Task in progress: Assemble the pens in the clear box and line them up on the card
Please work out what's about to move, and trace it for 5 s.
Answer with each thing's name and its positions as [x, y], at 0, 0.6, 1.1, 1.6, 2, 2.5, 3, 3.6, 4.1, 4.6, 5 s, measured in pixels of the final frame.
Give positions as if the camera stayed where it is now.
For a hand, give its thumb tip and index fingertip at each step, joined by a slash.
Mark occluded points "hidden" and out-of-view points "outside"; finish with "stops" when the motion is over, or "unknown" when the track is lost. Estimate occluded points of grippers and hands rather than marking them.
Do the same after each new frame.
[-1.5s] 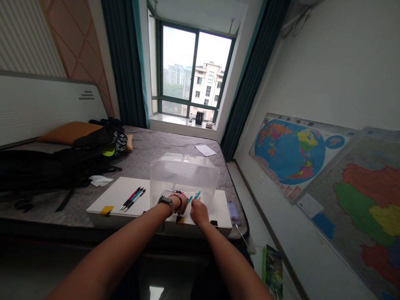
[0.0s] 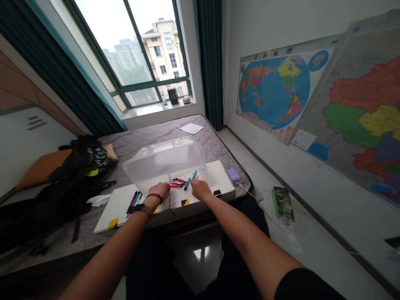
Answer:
left hand: [168, 193]/[169, 191] [166, 184]/[167, 184] [165, 185]/[168, 182] [169, 179]/[167, 181] [170, 181]/[171, 181] [176, 180]/[176, 181] [176, 182]/[176, 183] [167, 182]/[170, 182] [161, 183]/[169, 176] [171, 189]/[167, 189] [171, 191]/[167, 190]

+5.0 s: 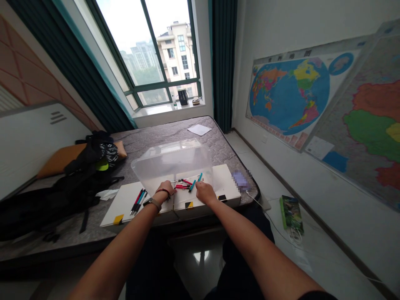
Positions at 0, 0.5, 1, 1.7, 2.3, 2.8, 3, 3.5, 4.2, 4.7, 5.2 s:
teal pen barrel with black grip: [192, 186] [192, 186] [192, 186] [191, 187] [189, 183] [189, 174] [192, 172] [193, 174] [192, 172] [192, 176] [193, 178]
left hand: [176, 192]/[171, 191] [176, 187]/[173, 188] [183, 186]/[183, 187] [181, 188]/[181, 188] [182, 189]/[181, 188] [182, 188]/[181, 188] [182, 189]/[181, 188] [182, 189]/[181, 188] [182, 190]/[184, 187] [181, 189]/[177, 189] [181, 189]/[176, 189]
right hand: [200, 189]/[197, 188] [200, 189]/[197, 188] [199, 189]/[197, 188] [197, 186]/[193, 184] [193, 181]/[190, 182] [189, 178]/[190, 177] [189, 177]/[192, 175] [191, 177]/[192, 176] [190, 173]/[189, 173] [190, 175]/[193, 172] [191, 177]/[191, 176]

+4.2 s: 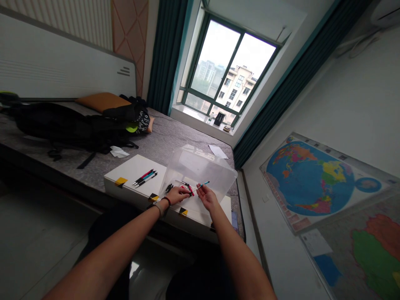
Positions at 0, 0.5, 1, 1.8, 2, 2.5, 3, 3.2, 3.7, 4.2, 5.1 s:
teal pen barrel with black grip: [204, 185] [202, 188] [203, 192] [195, 195] [195, 194] [197, 190] [203, 186] [198, 187] [194, 189] [191, 186] [190, 186]
right hand: [203, 185]/[203, 185] [203, 187]/[206, 186] [203, 189]/[204, 189] [194, 192]/[199, 187] [194, 192]/[201, 189] [199, 191]/[199, 190] [204, 184]/[203, 185] [200, 183]/[198, 184] [194, 185]/[193, 186] [208, 177]/[208, 175] [196, 189]/[193, 187]

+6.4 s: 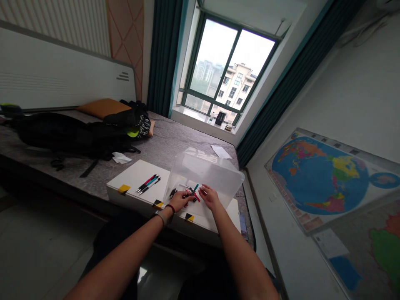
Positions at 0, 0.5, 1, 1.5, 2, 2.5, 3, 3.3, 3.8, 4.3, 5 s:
teal pen barrel with black grip: [194, 190] [195, 190] [196, 190] [196, 190] [192, 198] [199, 194] [201, 196] [200, 194] [197, 193] [200, 199] [199, 200]
left hand: [195, 197]/[194, 198] [196, 197]/[194, 199] [196, 197]/[195, 200] [196, 198]/[195, 199] [195, 199]/[196, 196] [195, 199]/[196, 200] [198, 192]/[198, 190] [197, 187]/[196, 188] [192, 189]/[192, 190] [195, 199]/[196, 200] [198, 202]/[198, 201]
right hand: [202, 186]/[204, 185] [205, 183]/[207, 181] [200, 182]/[202, 180] [200, 182]/[200, 182] [206, 191]/[203, 190] [215, 188]/[206, 193] [204, 196]/[203, 199] [205, 196]/[203, 197] [204, 198]/[203, 197] [209, 197]/[206, 196] [207, 198]/[207, 195]

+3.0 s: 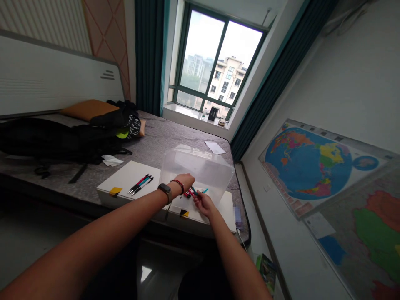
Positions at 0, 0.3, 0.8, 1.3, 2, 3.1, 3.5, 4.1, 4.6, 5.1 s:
left hand: [190, 188]/[190, 186] [189, 183]/[189, 184] [184, 186]/[185, 186] [188, 195]/[189, 196] [191, 197]/[192, 197] [188, 193]/[188, 191] [190, 189]/[190, 187] [185, 189]/[184, 189] [186, 189]/[185, 189] [188, 195]/[187, 191]
right hand: [197, 191]/[197, 194] [199, 191]/[197, 192] [197, 193]/[196, 193] [202, 192]/[199, 192] [199, 193]/[200, 190] [198, 192]/[200, 189] [198, 190]/[200, 184] [201, 192]/[199, 187] [198, 193]/[196, 189] [193, 198]/[193, 193]

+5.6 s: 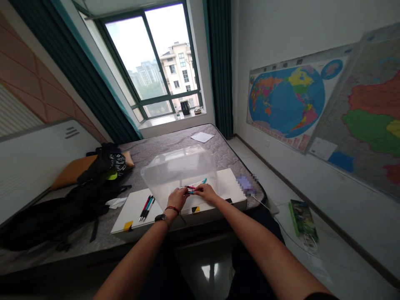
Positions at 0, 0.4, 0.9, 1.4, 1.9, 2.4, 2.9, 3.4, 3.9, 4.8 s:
right hand: [193, 193]/[194, 192] [194, 189]/[195, 193] [195, 189]/[196, 189] [194, 189]/[199, 195] [195, 189]/[197, 189] [195, 188]/[197, 189] [195, 186]/[200, 193] [195, 188]/[197, 191] [196, 189]/[196, 186] [197, 184]/[200, 188]

